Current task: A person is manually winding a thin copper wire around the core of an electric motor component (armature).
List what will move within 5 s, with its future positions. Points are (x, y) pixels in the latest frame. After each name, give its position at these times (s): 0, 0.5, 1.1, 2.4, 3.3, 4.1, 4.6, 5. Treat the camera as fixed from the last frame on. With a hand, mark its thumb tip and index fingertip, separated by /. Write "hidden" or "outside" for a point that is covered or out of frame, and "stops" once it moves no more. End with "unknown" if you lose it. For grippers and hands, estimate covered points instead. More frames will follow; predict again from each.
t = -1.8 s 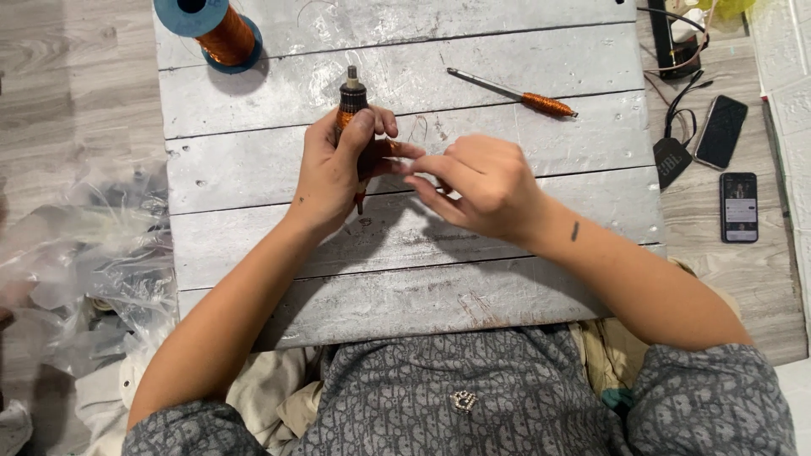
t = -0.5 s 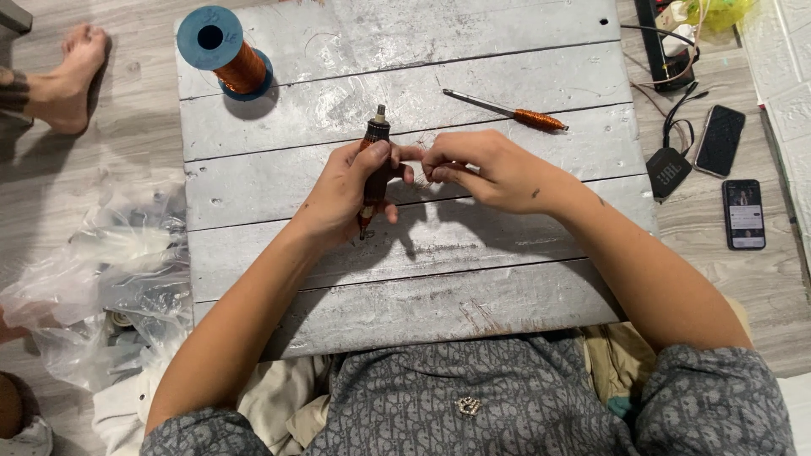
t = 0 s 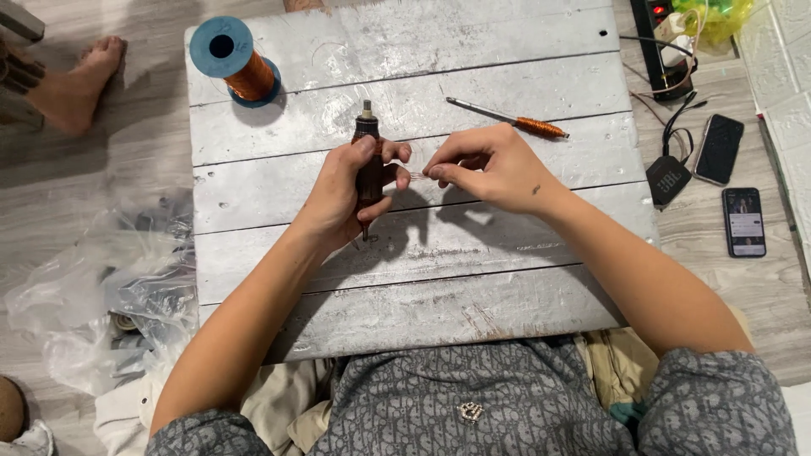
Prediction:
motor armature with copper windings: (367, 170) (361, 162) (368, 163) (293, 120) (255, 105) (348, 151) (365, 160) (370, 164)
thin copper wire strand: (419, 175) (413, 164) (413, 166) (417, 106) (426, 82) (405, 129) (416, 152) (426, 139)
left hand: (373, 134)/(387, 159) (357, 119)/(378, 141) (364, 121)/(384, 142) (273, 72)/(301, 95) (236, 61)/(259, 82) (359, 114)/(372, 137) (379, 129)/(389, 155) (383, 137)/(394, 158)
right hand: (436, 170)/(429, 172) (418, 170)/(419, 165) (417, 160)/(421, 178) (484, 112)/(492, 115) (569, 44)/(571, 28) (436, 152)/(420, 120) (427, 151)/(425, 147) (443, 138)/(442, 138)

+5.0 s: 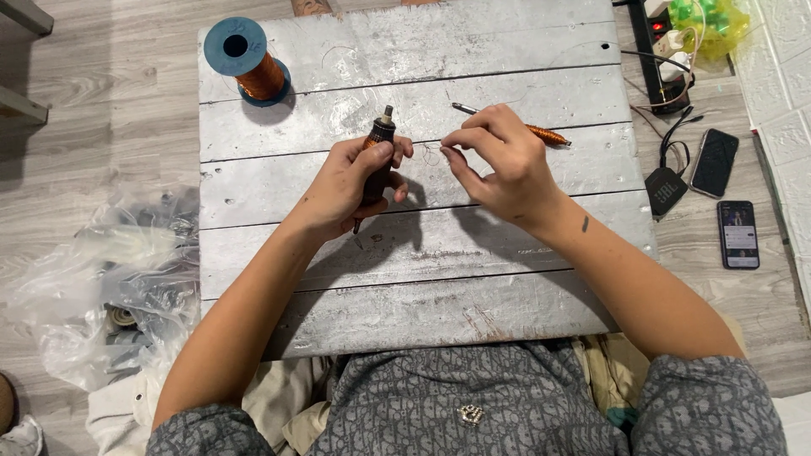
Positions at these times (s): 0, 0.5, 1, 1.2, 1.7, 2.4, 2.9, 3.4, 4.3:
thin copper wire strand: (431, 144) (434, 149) (437, 153) (422, 152) (430, 150) (425, 153) (426, 154) (430, 160) (424, 170)
right hand: (448, 144)/(447, 143) (462, 143)/(445, 138) (465, 155)/(457, 153) (462, 142)/(449, 131) (452, 146)/(452, 149) (435, 163)/(432, 164) (433, 168)/(433, 171) (447, 170)/(447, 170) (429, 183)/(430, 189)

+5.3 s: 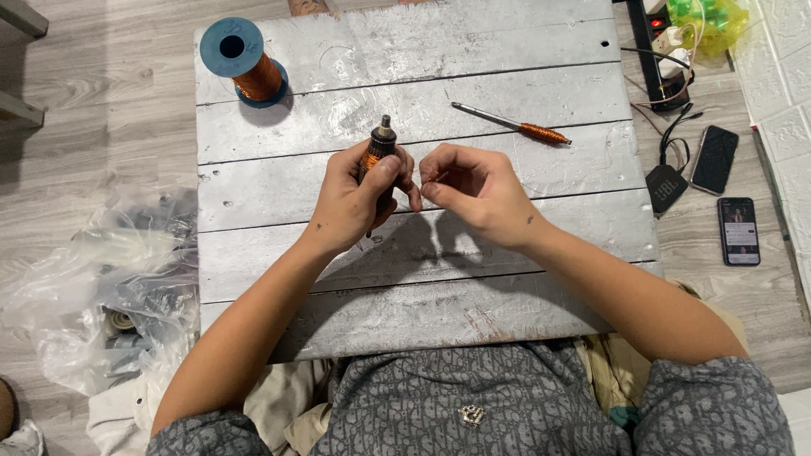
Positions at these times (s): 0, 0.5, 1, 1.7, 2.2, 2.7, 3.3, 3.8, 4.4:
motor armature with copper windings: (380, 171) (380, 161) (379, 157) (410, 201) (393, 190) (395, 183) (381, 185) (379, 187) (375, 187)
thin copper wire strand: (418, 184) (431, 171) (441, 170) (446, 174) (436, 194) (433, 199) (430, 202) (438, 193) (443, 196)
left hand: (399, 158)/(408, 176) (406, 161)/(404, 182) (405, 159)/(397, 182) (416, 189)/(408, 191) (393, 215)/(414, 212) (380, 254)/(420, 214) (406, 217)/(413, 190) (423, 209)/(426, 197) (418, 211)/(434, 200)
right hand: (415, 192)/(416, 184) (449, 179)/(449, 182) (459, 172)/(455, 178) (460, 177)/(461, 184) (438, 191)/(450, 193) (435, 196)/(449, 196) (440, 195)/(444, 197) (449, 198)/(448, 192) (452, 193)/(456, 189)

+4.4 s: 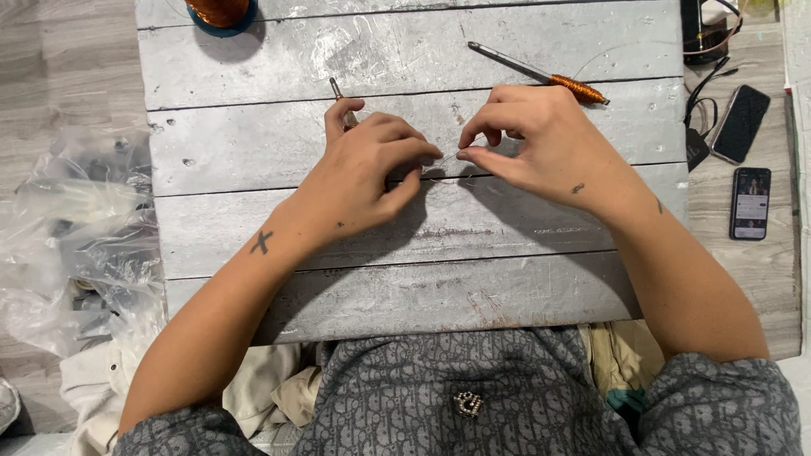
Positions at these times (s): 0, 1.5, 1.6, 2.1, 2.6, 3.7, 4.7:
motor armature with copper windings: (367, 142) (374, 150) (392, 168) (405, 170) (379, 123) (371, 116) (367, 116)
thin copper wire strand: (450, 156) (440, 173) (444, 174) (459, 180) (436, 129) (426, 124) (428, 120)
left hand: (419, 173)/(438, 160) (428, 177)/(422, 164) (443, 188)/(437, 179) (452, 191)/(448, 185) (426, 137)/(425, 131) (420, 134)/(417, 124) (418, 133)/(417, 122)
right hand: (461, 152)/(466, 148) (455, 167)/(452, 161) (464, 186)/(466, 177) (467, 186)/(465, 180) (444, 132)/(446, 125) (432, 125)/(435, 121) (437, 120)/(437, 117)

